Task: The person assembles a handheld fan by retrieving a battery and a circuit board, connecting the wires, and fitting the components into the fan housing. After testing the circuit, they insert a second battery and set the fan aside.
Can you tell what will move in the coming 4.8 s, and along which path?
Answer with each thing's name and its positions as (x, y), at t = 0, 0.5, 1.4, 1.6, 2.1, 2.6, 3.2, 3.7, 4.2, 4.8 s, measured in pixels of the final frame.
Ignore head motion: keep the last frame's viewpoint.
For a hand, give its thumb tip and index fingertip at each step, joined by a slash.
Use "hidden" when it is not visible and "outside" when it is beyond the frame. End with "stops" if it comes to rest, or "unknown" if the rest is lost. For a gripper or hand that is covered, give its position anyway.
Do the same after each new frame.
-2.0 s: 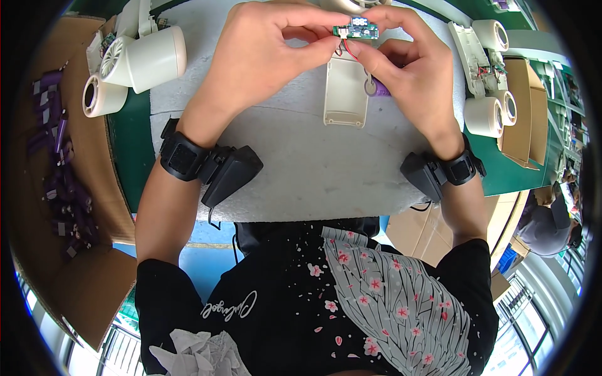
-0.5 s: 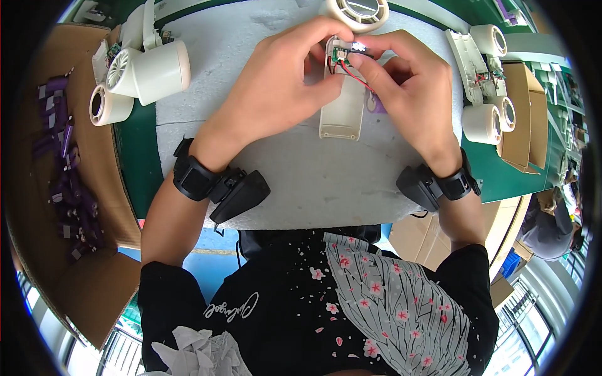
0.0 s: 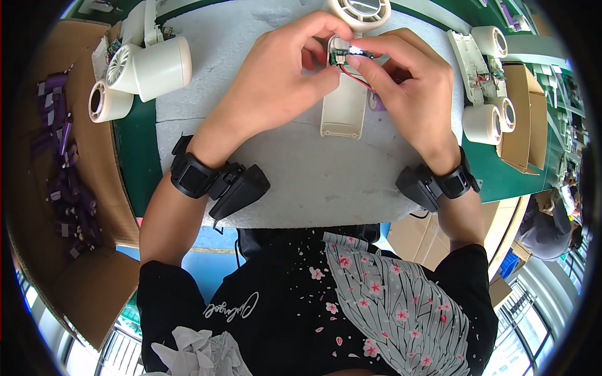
white handheld fan housing: (348, 70) (347, 69) (353, 50) (347, 49) (311, 32) (328, 33) (324, 33) (330, 29) stops
small green circuit board: (350, 55) (350, 52) (345, 61) (342, 65) (310, 38) (326, 39) (320, 37) (327, 33) (330, 31) (331, 29)
purple double-cell battery pack: (378, 101) (378, 101) (378, 101) (378, 101) (367, 65) (374, 70) (368, 68) stops
left hand: (335, 73)/(349, 40) (347, 71)/(362, 51) (328, 71)/(358, 51) (326, 77)/(350, 58) (296, 51)/(313, 29) (309, 53)/(327, 29) (307, 50)/(327, 26) (313, 47)/(334, 25) (319, 45)/(336, 24) (322, 44)/(340, 23)
right hand: (356, 60)/(358, 42) (355, 56)/(361, 41) (359, 57)/(364, 38) (351, 78)/(352, 51) (368, 75)/(372, 66) (380, 90)/(387, 88) (384, 85)/(390, 83) (389, 83)/(394, 83) (392, 80)/(396, 78) (396, 75)/(396, 68)

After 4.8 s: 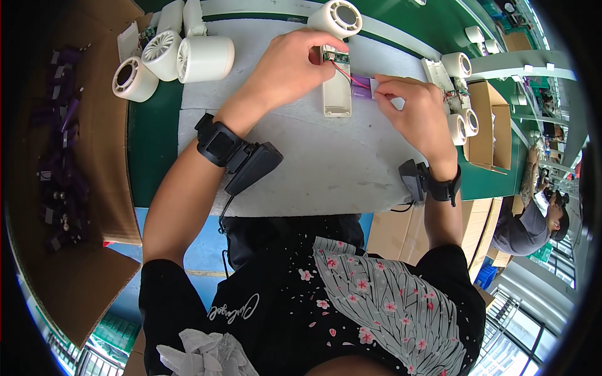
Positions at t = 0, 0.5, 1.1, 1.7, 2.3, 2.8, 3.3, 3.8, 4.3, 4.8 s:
white handheld fan housing: (336, 55) (336, 54) (341, 54) (341, 60) (335, 69) (336, 70) (344, 72) (344, 70) (344, 64) (343, 64)
small green circuit board: (336, 56) (337, 54) (342, 56) (341, 62) (335, 60) (336, 62) (343, 71) (346, 77) (348, 79) hidden
purple double-cell battery pack: (365, 87) (367, 85) (376, 89) (374, 91) (371, 93) (374, 102) (386, 118) (390, 111) (355, 115) (346, 114)
left hand: (328, 68)/(342, 53) (328, 62)/(346, 47) (335, 67)/(347, 51) (329, 71)/(346, 55) (323, 70)/(341, 56) (325, 72)/(341, 58) (333, 80)/(350, 65) (337, 88)/(350, 68) (332, 82)/(346, 66) (329, 80)/(348, 68)
right hand: (382, 96)/(382, 90) (382, 93)/(385, 86) (508, 103)/(509, 95) (373, 92)/(367, 79) (360, 107)/(359, 78) (373, 111)/(361, 82) (401, 149)/(360, 76) (404, 147)/(366, 85) (358, 150)/(352, 90) (349, 144)/(350, 96)

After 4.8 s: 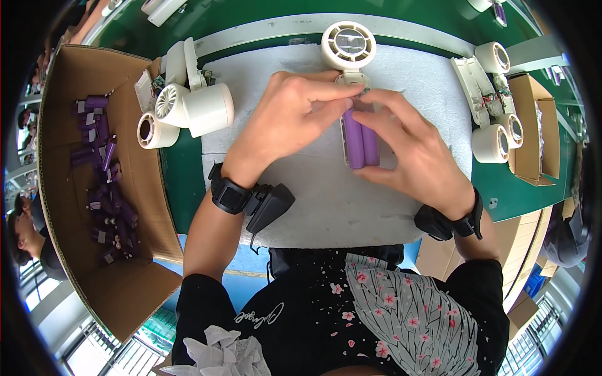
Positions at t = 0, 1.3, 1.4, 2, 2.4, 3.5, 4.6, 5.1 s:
white handheld fan housing: (353, 81) (349, 77) (351, 75) (346, 79) (342, 79) (338, 81) (342, 88) (361, 82)
small green circuit board: hidden (362, 95) (363, 94) (364, 94) (363, 95) hidden hidden (350, 93)
left hand: (341, 101)/(359, 84) (343, 102)/(359, 84) (344, 102)/(360, 84) (343, 101)/(358, 84) (343, 102)/(357, 84) (357, 100)/(359, 83) (353, 90)/(355, 86) (355, 126)/(360, 87)
right hand: (370, 167)/(361, 119) (374, 164)/(366, 136) (374, 162)/(369, 135) (374, 160)/(372, 129) (374, 162)/(372, 132) (376, 154)/(379, 128) (367, 151)/(366, 104) (361, 126)/(363, 99)

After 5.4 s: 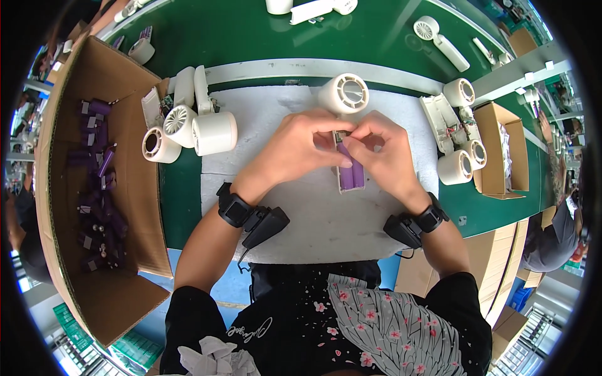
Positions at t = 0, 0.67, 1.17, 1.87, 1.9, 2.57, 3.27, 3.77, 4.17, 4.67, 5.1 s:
white handheld fan housing: (347, 124) (314, 137) (385, 18) (348, 28) stops
purple double-cell battery pack: (351, 166) (341, 168) (396, 31) (385, 34) stops
white handheld fan housing: (327, 8) (327, 8) (327, 8) (350, 58) (343, 70) (340, 155) (375, 157) (355, 167) (351, 130) (351, 133) (356, 130)
small green circuit board: hidden hidden hidden hidden hidden hidden hidden hidden (356, 132) (334, 133) (328, 138)
purple single-cell battery: hidden hidden hidden hidden hidden hidden hidden (114, 203) (405, 142) (386, 130) (383, 149)
left hand: (342, 161)/(351, 129) (344, 156)/(354, 124) (348, 132)/(352, 106) (344, 105)/(338, 88) (345, 103)/(337, 86) (360, 148)/(369, 122) (390, 123)/(397, 103) (367, 136)/(366, 123) (359, 149)/(358, 136) (349, 158)/(339, 138) (343, 158)/(336, 138)
right hand: (347, 145)/(347, 137) (354, 188)/(350, 144) (384, 49)/(387, 17) (371, 91)/(382, 81) (373, 104)/(385, 93) (297, 186)/(283, 159) (128, 185)/(114, 176) (82, 158)/(86, 157) (380, 59)/(364, 62) (363, 135)/(372, 106) (360, 149)/(357, 130)

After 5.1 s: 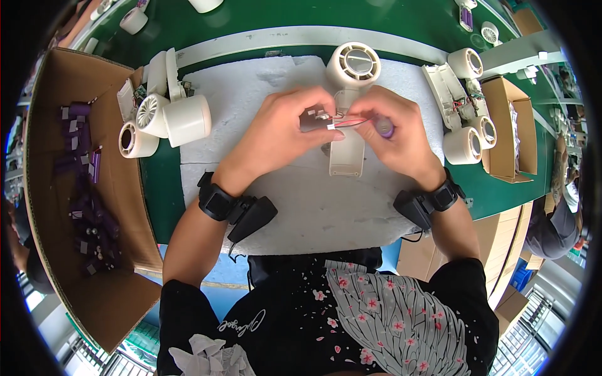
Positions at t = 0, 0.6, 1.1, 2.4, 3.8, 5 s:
small green circuit board: (319, 115) (329, 118) (331, 122) (326, 116) (322, 112) (324, 106)
purple single-cell battery: (384, 126) (378, 130) (376, 133) (388, 130) (374, 137) (379, 133)
left hand: (337, 137)/(328, 114) (338, 131)/(340, 114) (329, 132)/(343, 115) (338, 131)/(336, 120) (322, 128)/(329, 104) (323, 128)/(327, 102)
right hand: (357, 126)/(353, 105) (355, 127)/(354, 116) (358, 132)/(362, 123) (360, 121)/(351, 106) (344, 132)/(341, 125) (348, 126)/(348, 123)

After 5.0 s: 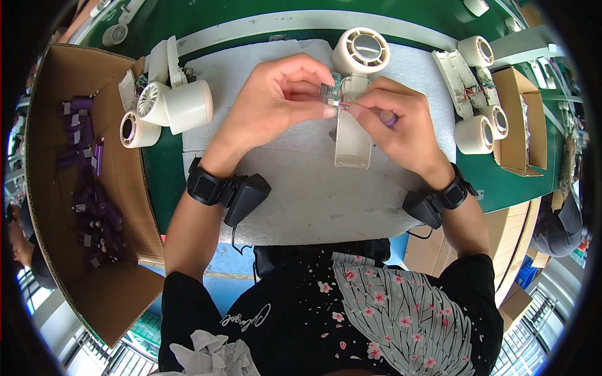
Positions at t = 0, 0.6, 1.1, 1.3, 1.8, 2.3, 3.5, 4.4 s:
small green circuit board: (331, 90) (344, 91) (351, 95) (354, 94) (358, 95) (359, 95) (355, 101) (360, 97)
left hand: (330, 113)/(334, 86) (327, 108)/(347, 78) (332, 108)/(350, 81) (333, 107)/(346, 83) (333, 103)/(349, 84) (333, 105)/(349, 89) (344, 116)/(352, 84) (344, 107)/(353, 82)
right hand: (356, 112)/(356, 108) (354, 114)/(355, 107) (350, 110)/(360, 83) (352, 107)/(363, 82) (354, 106)/(358, 77) (355, 105)/(355, 79) (365, 104)/(364, 92) (364, 102)/(366, 88)

